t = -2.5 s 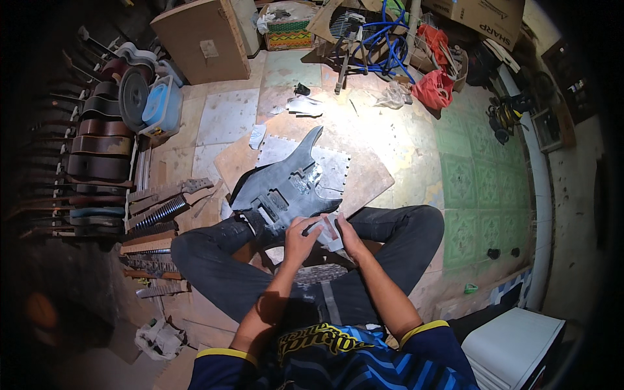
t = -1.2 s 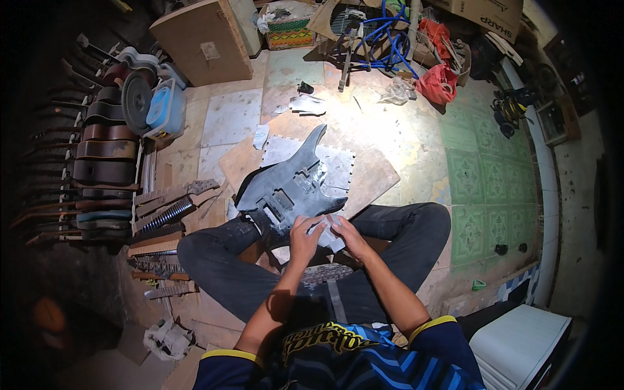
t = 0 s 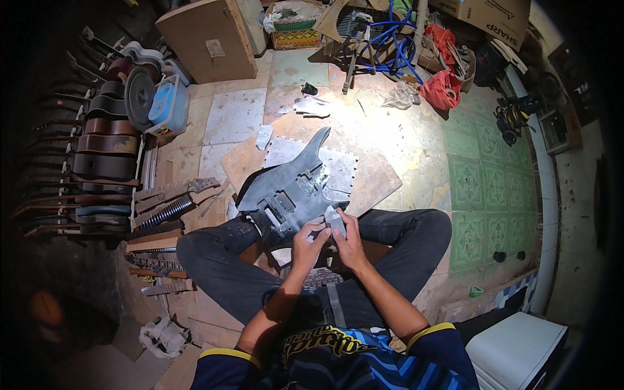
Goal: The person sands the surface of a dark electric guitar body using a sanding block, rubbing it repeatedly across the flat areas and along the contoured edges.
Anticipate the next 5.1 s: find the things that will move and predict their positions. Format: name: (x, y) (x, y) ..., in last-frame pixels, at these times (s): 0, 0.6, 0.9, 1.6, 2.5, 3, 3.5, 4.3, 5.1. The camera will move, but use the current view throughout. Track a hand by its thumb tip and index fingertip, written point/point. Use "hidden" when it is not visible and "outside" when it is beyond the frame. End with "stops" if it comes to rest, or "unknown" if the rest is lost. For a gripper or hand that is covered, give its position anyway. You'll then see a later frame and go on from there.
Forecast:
dark electric guitar body: (292, 193) (292, 193) (292, 193) (293, 195) (304, 198) stops
sanding block wrapped in gray sandpaper: (334, 223) (334, 223) (330, 229) (346, 208) (334, 212) (360, 174) (333, 212) (354, 180) (341, 206)
left hand: (328, 231)/(326, 227) (325, 229)/(322, 226) (322, 230)/(316, 227) (288, 187)/(270, 167) (303, 197)/(278, 182) stops

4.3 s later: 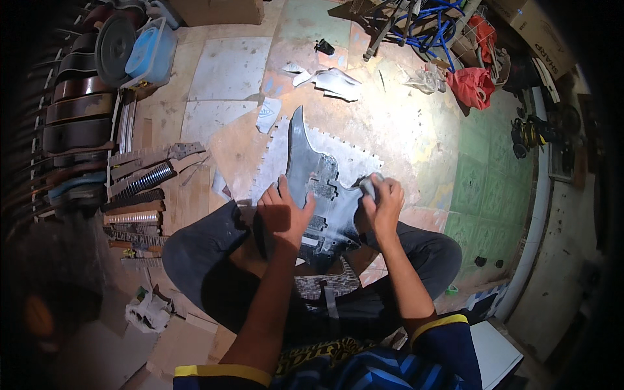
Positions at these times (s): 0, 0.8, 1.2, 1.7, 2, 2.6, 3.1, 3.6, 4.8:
sanding block wrapped in gray sandpaper: (371, 186) (351, 214) (340, 224) (378, 184) (369, 187) (344, 209) (367, 191) (347, 216) (365, 193)
right hand: (360, 207)/(365, 185) (351, 221)/(356, 200) (340, 232)/(339, 211) (354, 206)/(357, 185) (354, 205)/(359, 186) (350, 218)/(351, 197) (359, 208)/(365, 190) (349, 226)/(349, 206) (359, 210)/(360, 192)

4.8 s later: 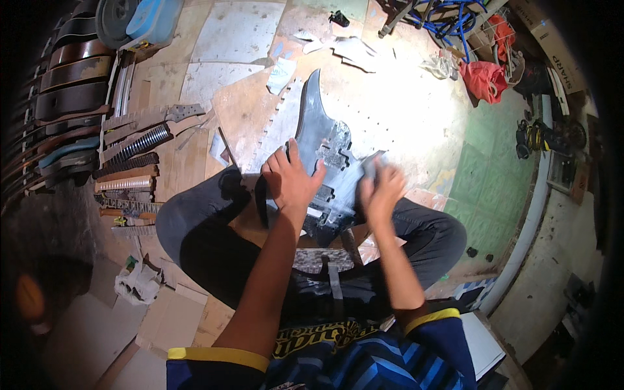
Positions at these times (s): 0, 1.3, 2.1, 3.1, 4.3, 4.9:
sanding block wrapped in gray sandpaper: (373, 166) (429, 164) (434, 165) (417, 158) (408, 159) (409, 160)
left hand: (318, 164)/(289, 142) (313, 165)/(287, 139) (344, 176)/(339, 140) (341, 198)/(336, 161) (356, 190)/(350, 153) (323, 165)/(314, 131)
right hand: (365, 184)/(369, 164) (423, 169)/(438, 152) (429, 168)/(442, 155) (412, 164)/(426, 149) (402, 164)/(416, 146) (401, 167)/(417, 149)

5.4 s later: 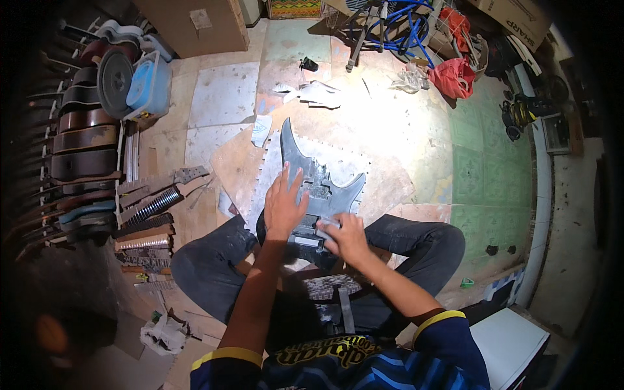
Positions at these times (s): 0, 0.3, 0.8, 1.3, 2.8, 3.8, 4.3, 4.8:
sanding block wrapped in gray sandpaper: (329, 227) (327, 225) (379, 180) (337, 221) (357, 192) (354, 200) (410, 170) (409, 180)
left hand: (306, 193)/(300, 170) (304, 194)/(298, 171) (316, 193)/(312, 168) (306, 194)/(300, 170) (309, 193)/(303, 168) (308, 194)/(301, 171) (322, 218)/(301, 191) (375, 191)/(359, 160)
right hand: (329, 243)/(319, 225) (329, 238)/(324, 223) (373, 191)/(379, 175) (338, 234)/(333, 217) (352, 210)/(354, 195) (352, 210)/(354, 191) (406, 175)/(416, 155) (404, 183)/(414, 169)

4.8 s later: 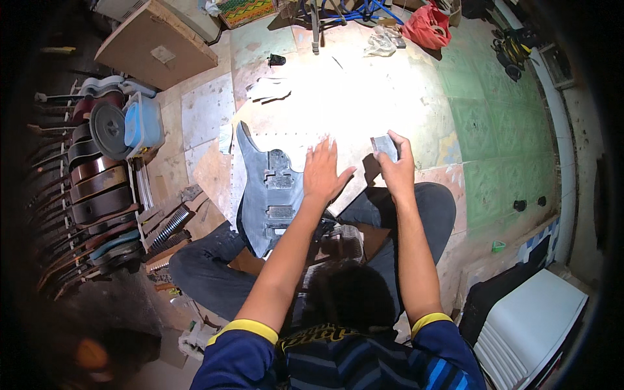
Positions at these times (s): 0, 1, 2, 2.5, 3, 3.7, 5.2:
dark electric guitar body: (282, 198) (282, 198) (282, 198) (283, 198) (290, 183) (304, 191) (309, 198)
sanding block wrapped in gray sandpaper: (384, 148) (376, 143) (378, 145) (373, 149) (379, 146) (346, 161) (337, 133)
left hand: (354, 168)/(330, 141) (338, 255)/(331, 212) (291, 195)/(280, 162) (270, 210)/(275, 168) (287, 194)/(269, 162) (319, 234)/(296, 221) (268, 174)/(276, 185)
right hand: (379, 153)/(389, 135) (371, 151)/(382, 131) (371, 153)/(382, 131) (367, 155)/(377, 133) (371, 153)/(381, 134) (347, 172)/(349, 148) (330, 155)/(329, 134)

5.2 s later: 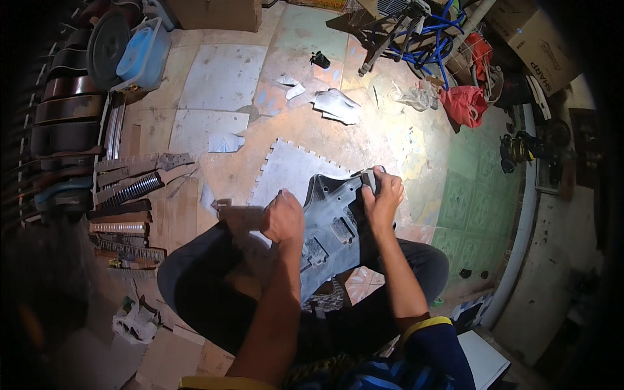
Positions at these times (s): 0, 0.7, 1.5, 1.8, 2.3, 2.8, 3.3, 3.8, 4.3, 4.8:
sanding block wrapped in gray sandpaper: (371, 180) (362, 184) (322, 217) (330, 215) (368, 177) (325, 217) (370, 179) (324, 212) (372, 175) (316, 206)
right hand: (355, 197)/(363, 178) (357, 192)/(369, 178) (325, 227)/(325, 209) (327, 228)/(331, 207) (362, 186)/(370, 169) (325, 229)/(330, 213) (363, 188)/(372, 173) (323, 224)/(326, 206) (362, 184)/(372, 168) (317, 219)/(319, 201)

